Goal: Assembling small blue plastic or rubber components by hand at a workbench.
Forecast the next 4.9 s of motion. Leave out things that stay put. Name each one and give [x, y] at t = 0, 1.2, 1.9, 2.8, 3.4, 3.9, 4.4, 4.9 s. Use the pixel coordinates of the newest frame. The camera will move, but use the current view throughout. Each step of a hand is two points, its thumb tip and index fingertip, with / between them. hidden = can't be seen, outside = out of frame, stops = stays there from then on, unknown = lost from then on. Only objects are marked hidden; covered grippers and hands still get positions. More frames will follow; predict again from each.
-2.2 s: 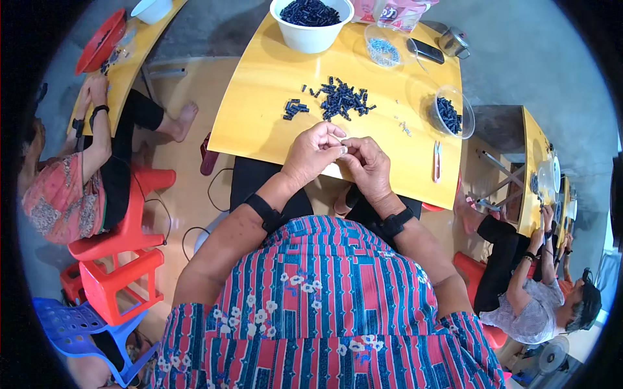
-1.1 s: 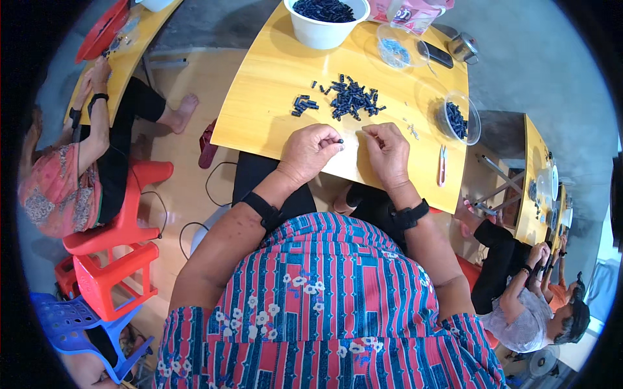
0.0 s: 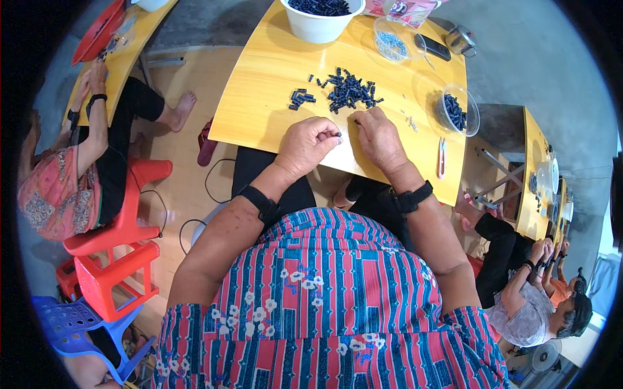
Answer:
dark blue plastic tube part: [338, 134] [338, 135] [339, 134] [339, 134] [339, 134] [341, 132] [339, 131] [357, 159]
small dark blue plastic cap: [356, 122] [342, 129] hidden hidden hidden hidden hidden hidden
left hand: [338, 140]/[333, 137] [338, 142]/[334, 136] [337, 141]/[332, 138] [336, 139]/[331, 138] [338, 137]/[333, 137] [336, 135]/[337, 136] [336, 136]/[336, 134] [356, 161]/[354, 155]
right hand: [363, 126]/[355, 118] [347, 131]/[342, 127] unknown

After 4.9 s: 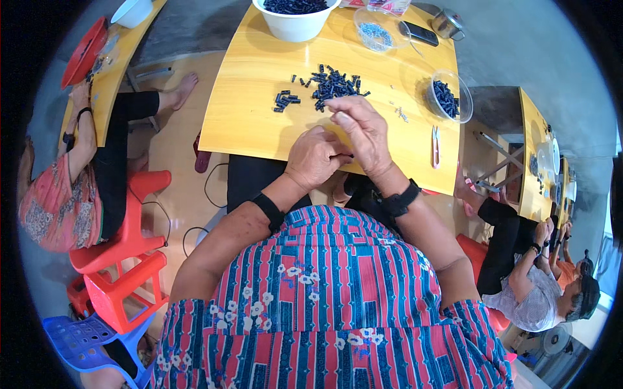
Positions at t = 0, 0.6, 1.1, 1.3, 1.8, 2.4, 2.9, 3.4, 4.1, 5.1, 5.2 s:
dark blue plastic tube part: [349, 156] hidden hidden hidden [345, 143] [344, 137] hidden hidden hidden hidden hidden
dark blue plastic tube part: hidden hidden hidden hidden hidden hidden hidden hidden [319, 94] [343, 142] [345, 142]
left hand: [348, 157]/[346, 151] [344, 166]/[340, 140] [342, 167]/[338, 148] [343, 162]/[339, 144] [343, 151]/[339, 147] [341, 143]/[338, 144] [334, 152]/[334, 151] [338, 152]/[336, 152] [339, 151]/[338, 150] [341, 147]/[344, 140] [342, 147]/[345, 141]
right hand: [342, 117]/[331, 105] [300, 158]/[303, 126] [294, 168]/[299, 132] [296, 168]/[300, 133] [355, 130]/[348, 118] [343, 148]/[342, 134] [422, 112]/[426, 100] [370, 106]/[365, 95] [323, 98]/[321, 91] [352, 137]/[345, 144] [353, 137]/[346, 144]

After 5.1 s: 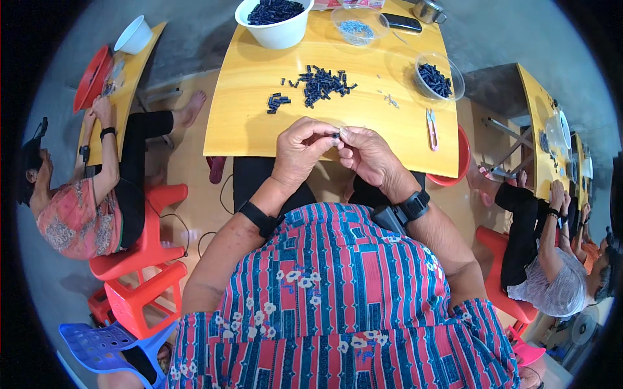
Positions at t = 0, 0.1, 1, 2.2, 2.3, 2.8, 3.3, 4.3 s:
right hand: [343, 129]/[338, 137] [344, 129]/[339, 137] [371, 130]/[368, 128] [347, 132]/[345, 126] [346, 132]/[343, 126] [342, 136]/[342, 129] [339, 131]/[335, 123] [343, 137]/[335, 131]

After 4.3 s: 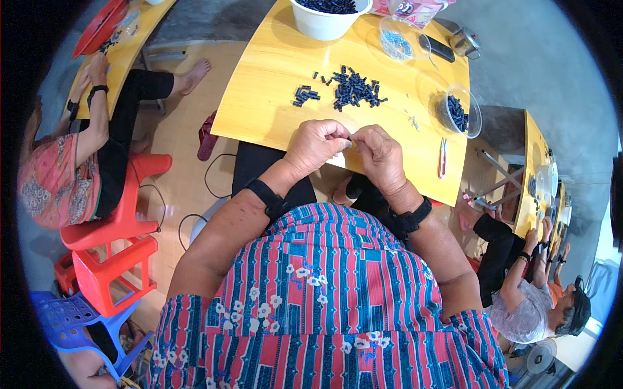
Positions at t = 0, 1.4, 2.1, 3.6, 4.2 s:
small dark blue plastic cap: hidden [350, 111] [354, 131] [357, 136] [353, 136]
left hand: [347, 142]/[347, 140] [340, 137]/[337, 131] [346, 142]/[346, 138] [352, 147]/[352, 142] [350, 147]/[351, 145]
right hand: [360, 145]/[354, 138] [353, 118]/[349, 111] [360, 128]/[354, 125] [363, 133]/[357, 128] [358, 137]/[354, 133]

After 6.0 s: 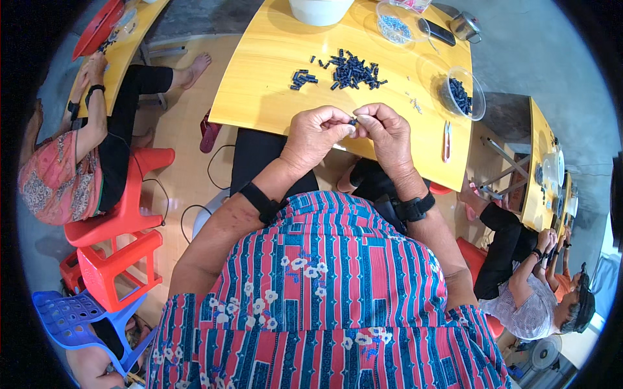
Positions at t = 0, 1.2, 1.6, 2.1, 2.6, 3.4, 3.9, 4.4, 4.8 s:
right hand: [361, 116]/[356, 116] [354, 118]/[352, 117] [384, 111]/[378, 103] [356, 124]/[354, 117] [361, 112]/[356, 103] [352, 133]/[353, 115] [346, 134]/[349, 114] [345, 132]/[349, 116] [351, 132]/[350, 117]

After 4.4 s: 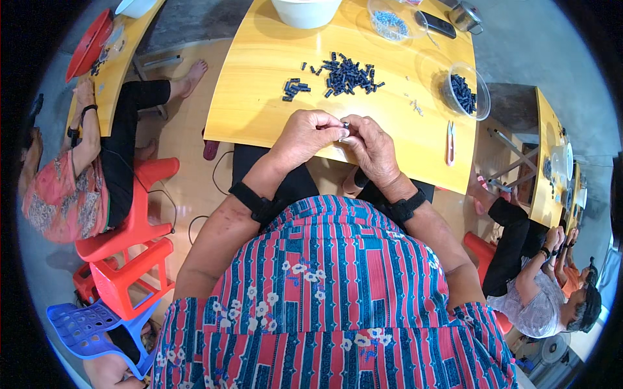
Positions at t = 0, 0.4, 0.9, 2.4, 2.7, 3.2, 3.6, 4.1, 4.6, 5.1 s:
dark blue plastic tube part: [346, 125] [346, 127] [353, 140] hidden hidden hidden hidden hidden hidden hidden
left hand: [342, 133]/[342, 133] [343, 133]/[340, 129] [348, 143]/[347, 139] [344, 155]/[339, 136] [343, 155]/[340, 135] [336, 138]/[337, 123] [327, 134]/[330, 133] [329, 138]/[330, 137] [336, 140]/[337, 138] [335, 144]/[336, 143]
right hand: [342, 139]/[345, 122] [348, 138]/[347, 123] [367, 127]/[362, 113] [294, 161]/[296, 118] [291, 161]/[294, 118] [295, 149]/[295, 119] [335, 152]/[330, 131] [337, 148]/[335, 135] [462, 90]/[469, 82] [368, 119]/[366, 113]

